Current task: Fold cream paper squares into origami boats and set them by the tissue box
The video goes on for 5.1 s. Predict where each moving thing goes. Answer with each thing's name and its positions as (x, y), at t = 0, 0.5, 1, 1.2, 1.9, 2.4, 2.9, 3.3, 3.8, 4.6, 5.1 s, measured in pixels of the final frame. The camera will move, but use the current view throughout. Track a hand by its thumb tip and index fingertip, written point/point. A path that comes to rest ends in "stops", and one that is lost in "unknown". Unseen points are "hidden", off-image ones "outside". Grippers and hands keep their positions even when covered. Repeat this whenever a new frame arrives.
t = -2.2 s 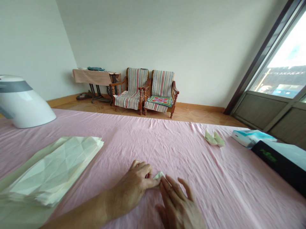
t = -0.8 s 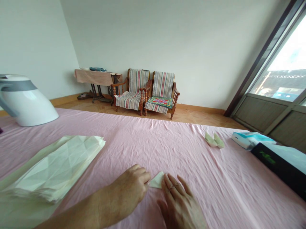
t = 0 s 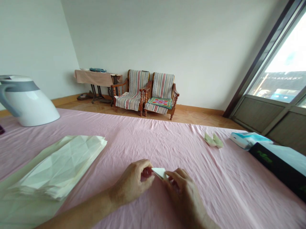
cream origami paper boat: (159, 173) (163, 176) (163, 182) stops
left hand: (150, 176)/(152, 177) (157, 176)/(157, 180) (153, 178)/(158, 183) (156, 181)/(163, 182) (162, 186)/(166, 188) (159, 190)/(167, 193) (160, 195)/(167, 195) (161, 189)/(164, 190) (163, 188)/(159, 196) (155, 194)/(164, 196) (155, 198)/(169, 196)
right hand: (167, 179)/(163, 176) (164, 177)/(163, 176) (173, 182)/(167, 179) (174, 184)/(166, 181) (173, 187)/(163, 187) (173, 191)/(164, 196) (180, 189)/(169, 190) (169, 192)/(163, 190) (166, 190)/(166, 199) (179, 201)/(167, 189) (182, 200)/(167, 190)

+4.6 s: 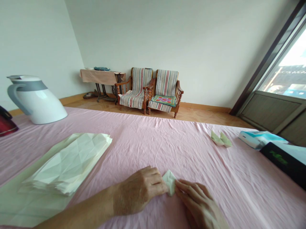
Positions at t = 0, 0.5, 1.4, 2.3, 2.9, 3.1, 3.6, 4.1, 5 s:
cream origami paper boat: (169, 182) (170, 182) (170, 181) (168, 177) (166, 179) (166, 179) (165, 175) (166, 167) (165, 163)
left hand: (161, 193)/(170, 195) (161, 197)/(176, 196) (164, 197)/(174, 200) (163, 174)/(168, 173) (166, 177)/(168, 181) (166, 176)/(167, 181) (157, 167)/(157, 171) (157, 165)/(156, 169) (152, 156)/(149, 161)
right hand: (185, 201)/(173, 188) (188, 200)/(173, 189) (175, 180)/(172, 177) (173, 174)/(171, 181) (169, 178)/(167, 183) (169, 177)/(167, 183) (176, 175)/(173, 178) (179, 172)/(177, 177) (182, 169)/(182, 176)

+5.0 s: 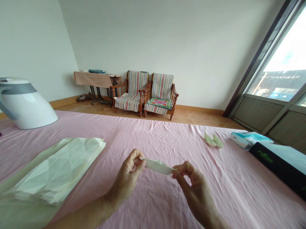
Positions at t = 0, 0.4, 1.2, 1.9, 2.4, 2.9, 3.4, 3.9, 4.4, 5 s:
cream origami paper boat: (159, 167) (160, 175) (163, 175) (160, 173) (158, 174) (160, 175) (161, 176) (159, 175) (161, 185) (160, 187)
left hand: (146, 159)/(143, 165) (144, 172)/(146, 173) (157, 182)/(162, 182) (151, 182)/(157, 184) (149, 181)/(150, 189) (147, 178)/(149, 190) (149, 177)/(155, 180) (154, 180)/(161, 186) (157, 183)/(158, 190) (154, 185)/(154, 193)
right hand: (176, 172)/(176, 178) (175, 177)/(174, 177) (178, 177)/(174, 173) (167, 188)/(156, 176) (165, 190)/(160, 179) (173, 187)/(167, 177) (172, 183)/(169, 177) (168, 190)/(166, 192) (171, 186)/(162, 185) (168, 188)/(164, 193)

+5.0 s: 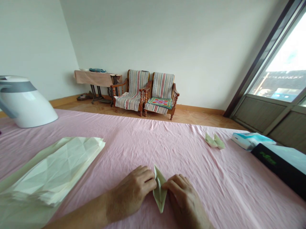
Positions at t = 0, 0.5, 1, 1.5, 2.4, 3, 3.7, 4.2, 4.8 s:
cream origami paper boat: (160, 189) (160, 187) (161, 177) (187, 156) (206, 139) (202, 136) (210, 138) (210, 137) (207, 139)
left hand: (154, 187)/(154, 194) (152, 185)/(155, 192) (146, 177)/(154, 179) (146, 177)/(155, 176) (146, 177)/(156, 177) stops
right hand: (168, 189)/(164, 195) (166, 208)/(165, 202) (174, 196)/(169, 206) (197, 167)/(195, 169) (213, 144)/(211, 145) (206, 141)/(208, 141) (214, 142)/(213, 145) (213, 144)/(213, 145) (211, 144)/(215, 142)

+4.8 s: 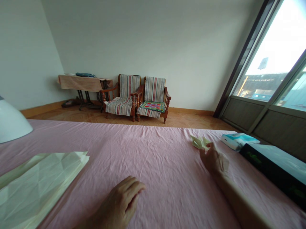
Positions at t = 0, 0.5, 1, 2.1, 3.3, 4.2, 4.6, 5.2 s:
creased cream paper sheet: (36, 187) (36, 187) (36, 187) (36, 187) (36, 187) (45, 191) (43, 194) outside
left hand: (134, 194)/(147, 195) (134, 193)/(147, 195) (134, 193)/(147, 195) (135, 195)/(146, 197) (58, 189)/(61, 184) (66, 162)/(78, 156) (67, 162)/(72, 164) (141, 174)/(144, 180)
right hand: (203, 148)/(207, 146) (208, 150)/(207, 148) (209, 150)/(208, 152) (186, 152)/(188, 161) (146, 198)/(149, 210) (147, 197)/(149, 209) (147, 198)/(149, 209) (145, 195)/(149, 199)

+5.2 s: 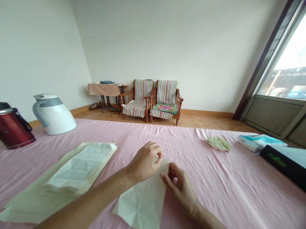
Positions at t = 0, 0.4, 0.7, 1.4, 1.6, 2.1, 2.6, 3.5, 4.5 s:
creased cream paper sheet: (145, 194) (167, 177) (170, 175) (168, 179) (170, 186) (170, 176) (171, 174) stops
left hand: (159, 158)/(161, 161) (146, 161)/(156, 158) (159, 163)/(159, 156) (159, 175)/(159, 172) (159, 186)/(160, 189) (156, 179)/(159, 174) (156, 176)/(156, 151) (154, 175)/(162, 175) (156, 176)/(167, 173)
right hand: (162, 173)/(165, 178) (180, 157)/(179, 157) (184, 154)/(181, 154) (183, 180)/(177, 176) (183, 195)/(177, 190) (178, 178)/(179, 181) (184, 168)/(188, 159) (181, 173)/(183, 164) (185, 172)/(186, 166)

